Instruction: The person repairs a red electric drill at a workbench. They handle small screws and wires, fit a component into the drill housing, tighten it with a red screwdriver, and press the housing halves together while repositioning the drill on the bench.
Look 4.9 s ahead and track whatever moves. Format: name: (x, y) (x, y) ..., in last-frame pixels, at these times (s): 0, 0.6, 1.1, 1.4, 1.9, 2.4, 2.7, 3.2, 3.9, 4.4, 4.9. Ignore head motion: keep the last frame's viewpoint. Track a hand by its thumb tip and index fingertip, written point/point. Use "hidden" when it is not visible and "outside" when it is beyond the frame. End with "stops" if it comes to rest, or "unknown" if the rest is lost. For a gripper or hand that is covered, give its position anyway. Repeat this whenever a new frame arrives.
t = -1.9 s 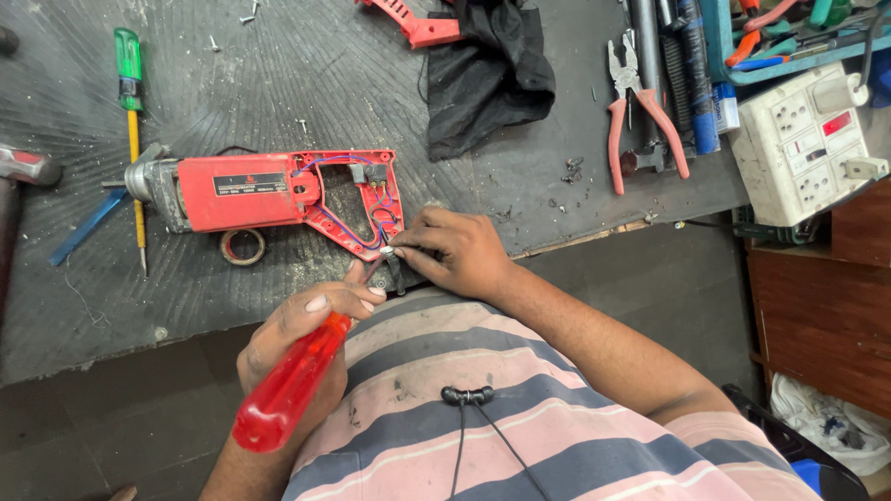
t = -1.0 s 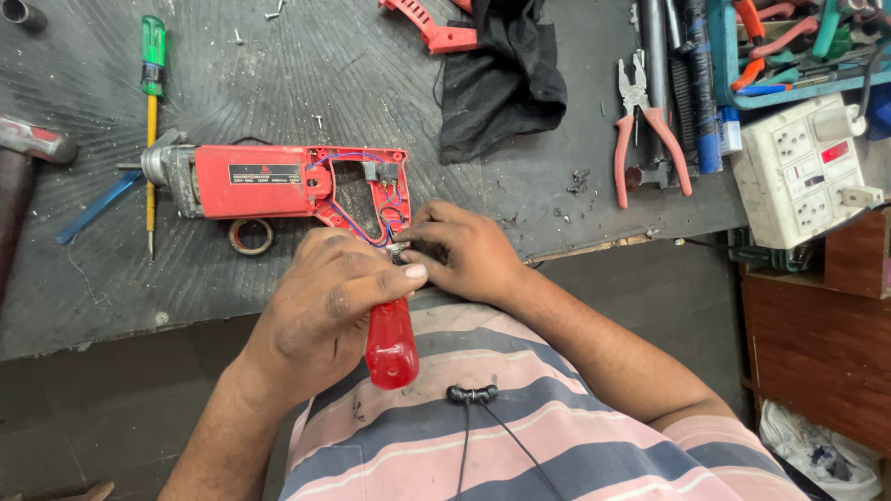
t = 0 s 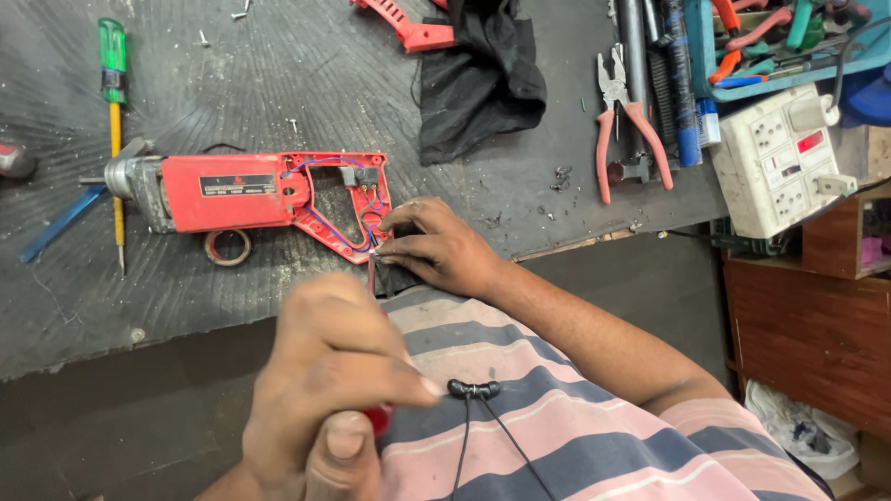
red-handled screwdriver: (373, 411) (383, 374) (396, 402) (384, 377) (395, 379) (414, 366) (401, 371) (377, 381) (333, 398) (379, 450) (329, 455)
left hand: (348, 434)/(404, 393) (445, 350)/(437, 333) (457, 388)/(446, 377) (439, 400)/(443, 381) (446, 409)/(450, 384) (423, 380)/(411, 372) (428, 358)/(418, 357) (428, 406)/(412, 394) (361, 373)/(374, 370) (413, 495)/(394, 432) outside/(356, 430)
right hand: (391, 267)/(384, 253) (397, 265)/(389, 245) (393, 265)/(386, 246) (393, 264)/(388, 246) (406, 257)/(399, 240) (411, 259)/(407, 242) (413, 258)/(404, 238) (397, 252)/(402, 233) (399, 252)/(400, 240) (393, 255)/(398, 245) (385, 256)/(385, 239)

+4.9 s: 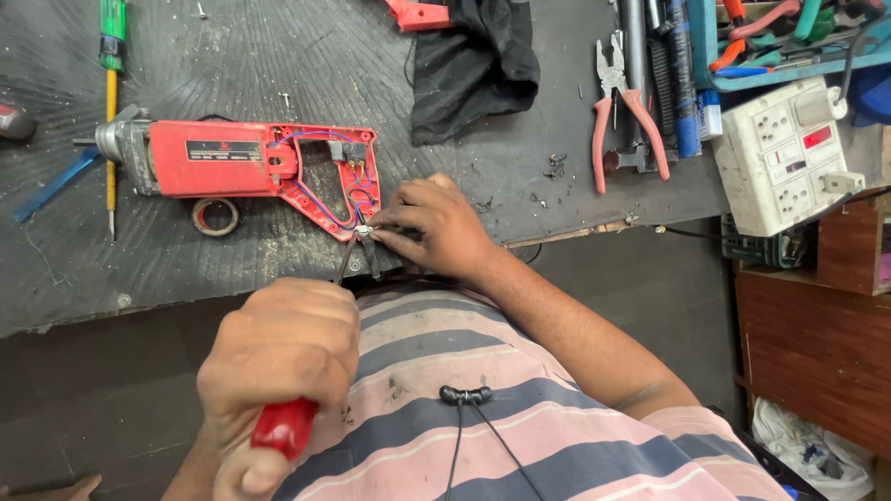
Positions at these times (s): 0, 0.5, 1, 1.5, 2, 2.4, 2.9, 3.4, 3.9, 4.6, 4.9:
red-handled screwdriver: (288, 415) (251, 420) (311, 373) (412, 363) (394, 348) (400, 371) (389, 289) (387, 281) (387, 255) (397, 283) (399, 278)
left hand: (260, 473)/(324, 399) (232, 462)/(299, 398) (310, 424)/(338, 330) (435, 384)/(416, 338) (425, 346)/(413, 322) (456, 346)/(441, 326) (469, 457)/(460, 415) (429, 466)/(452, 437) (514, 389)/(511, 365) (507, 458)/(491, 436) (543, 419)/(532, 382)
right hand: (378, 241)/(379, 225) (376, 240)/(376, 223) (375, 240)/(376, 224) (379, 241)/(378, 221) (381, 241)/(378, 223) (388, 240)/(384, 221) (393, 245)/(388, 228) (391, 246)/(388, 230) (402, 242)/(398, 223) stops

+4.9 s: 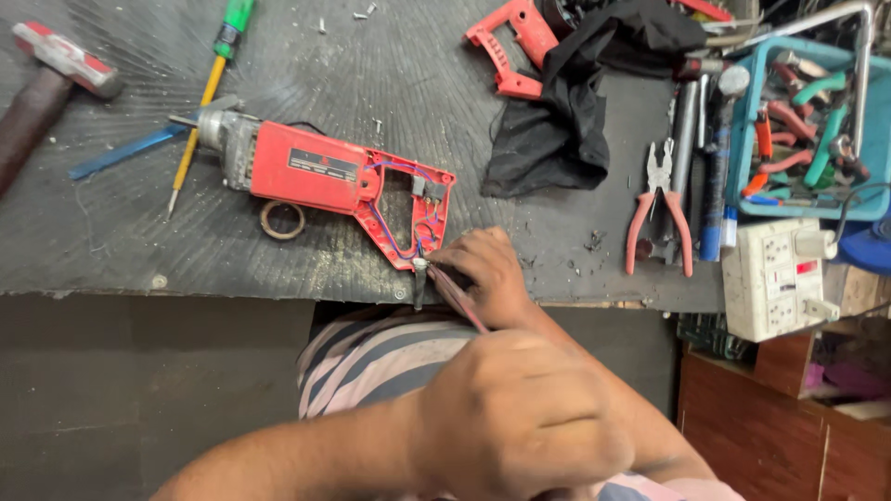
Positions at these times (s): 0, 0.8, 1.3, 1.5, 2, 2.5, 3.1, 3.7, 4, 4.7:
red-handled screwdriver: (480, 327) (491, 320) (479, 333) (466, 308) (472, 292) (506, 300) (476, 315) (503, 402) (267, 385) (78, 120)
left hand: (612, 491)/(607, 454) (604, 463)/(590, 444) (595, 488)/(583, 453) (563, 452)/(555, 437) (561, 424)/(563, 409) (560, 434)/(568, 413) (495, 476)/(493, 445) (485, 444)/(483, 406) (344, 359)/(357, 319) (105, 179)/(59, 137)
right hand: (432, 272)/(433, 258) (427, 274)/(427, 259) (428, 270)/(429, 258) (427, 271)/(429, 254) (426, 272)/(427, 255) (424, 275)/(424, 257) (425, 273)/(421, 257) (418, 280)/(413, 256) (412, 268)/(419, 253) (463, 264)/(466, 266)

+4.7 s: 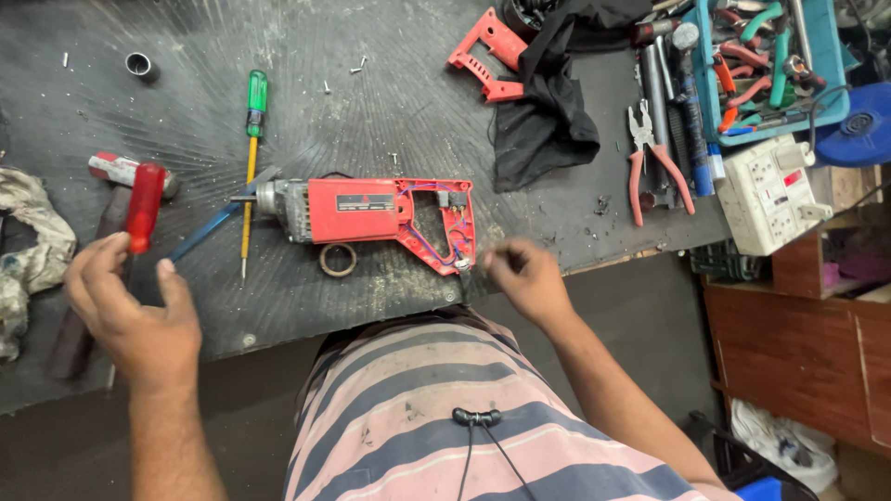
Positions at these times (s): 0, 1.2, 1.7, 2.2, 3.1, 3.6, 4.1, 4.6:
red drill handle cover: (487, 56) (487, 56) hidden hidden (426, 217) (412, 227) (418, 228) (421, 231)
left hand: (167, 267)/(126, 241) (381, 245)/(380, 171) (388, 244)/(385, 166) (373, 249)/(372, 170) (370, 252)/(373, 180) (376, 253)/(379, 180) (378, 254)/(384, 183) (390, 255)/(376, 182)
right hand: (486, 257)/(489, 259) (502, 123)/(509, 109) unknown

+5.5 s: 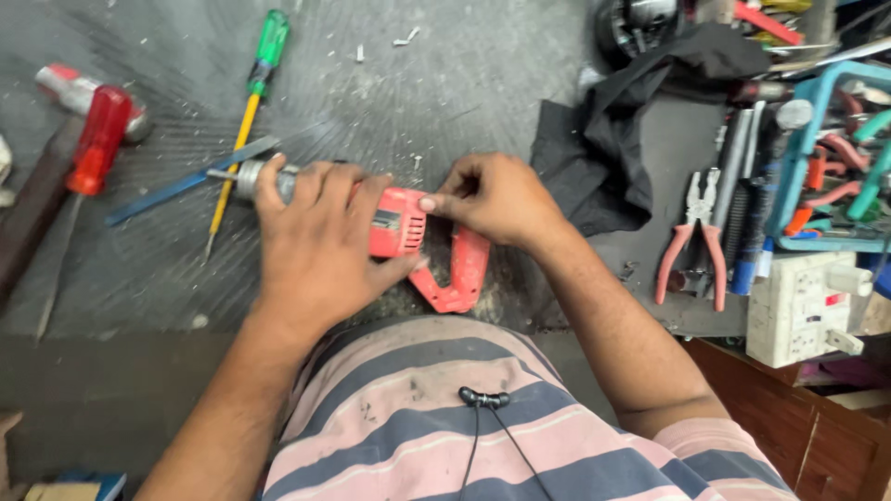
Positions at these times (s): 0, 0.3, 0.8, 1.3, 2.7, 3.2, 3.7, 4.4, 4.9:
red electric drill: (379, 223) (373, 224) (360, 211) (359, 189) (371, 192) (357, 215) (358, 215) (348, 229) (360, 261)
red drill handle cover: (448, 253) (445, 249) (434, 244) (451, 235) (457, 232) (448, 255) (447, 250) (430, 247) (433, 276)
left hand: (417, 260)/(379, 181) (395, 267)/(379, 182) (375, 275)/(406, 190) (423, 263)/(443, 234) (431, 266)/(452, 250) (419, 289)/(418, 291) (414, 298)/(430, 286) (365, 261)/(341, 171) (381, 301)/(397, 206)
right hand: (428, 207)/(455, 202) (446, 217)/(472, 192) (450, 248)/(454, 229) (469, 211)/(449, 235) (467, 225)/(447, 224) (450, 212)/(428, 220) (449, 226)/(421, 219) (426, 248)/(415, 227) (435, 296)/(411, 255)

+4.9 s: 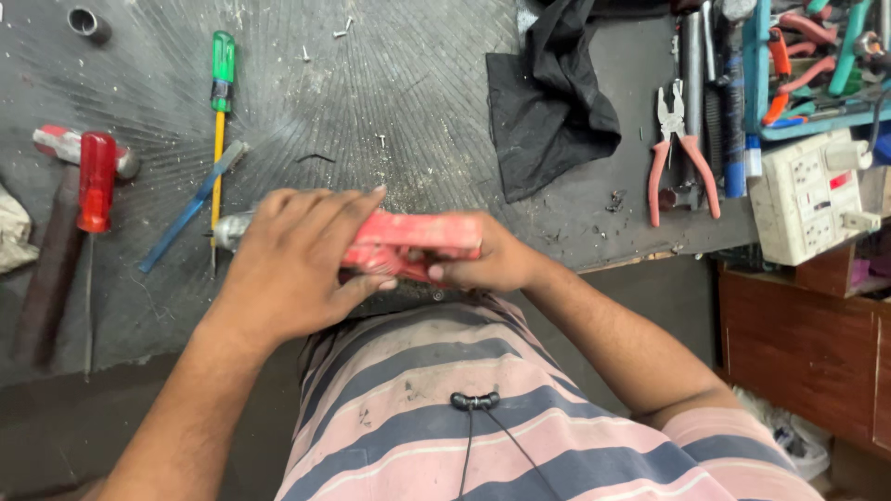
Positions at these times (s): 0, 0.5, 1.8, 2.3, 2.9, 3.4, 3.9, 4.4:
red electric drill: (348, 241) (374, 206) (380, 198) (376, 220) (369, 210) stops
red drill handle cover: (425, 246) (442, 207) (458, 195) (451, 205) stops
left hand: (383, 282)/(375, 188) (383, 146)/(385, 130) (333, 38)/(338, 30) (407, 186)/(422, 168) (419, 289)/(423, 270) (365, 228)/(373, 215) (410, 177)/(404, 167) (398, 161)/(382, 147)
right hand: (436, 270)/(405, 237) (444, 199)/(485, 175) (439, 182)/(498, 167) (434, 246)/(450, 228) (445, 291)/(450, 280) (455, 266)/(463, 258) (453, 267)/(461, 258) (448, 272)/(455, 262)

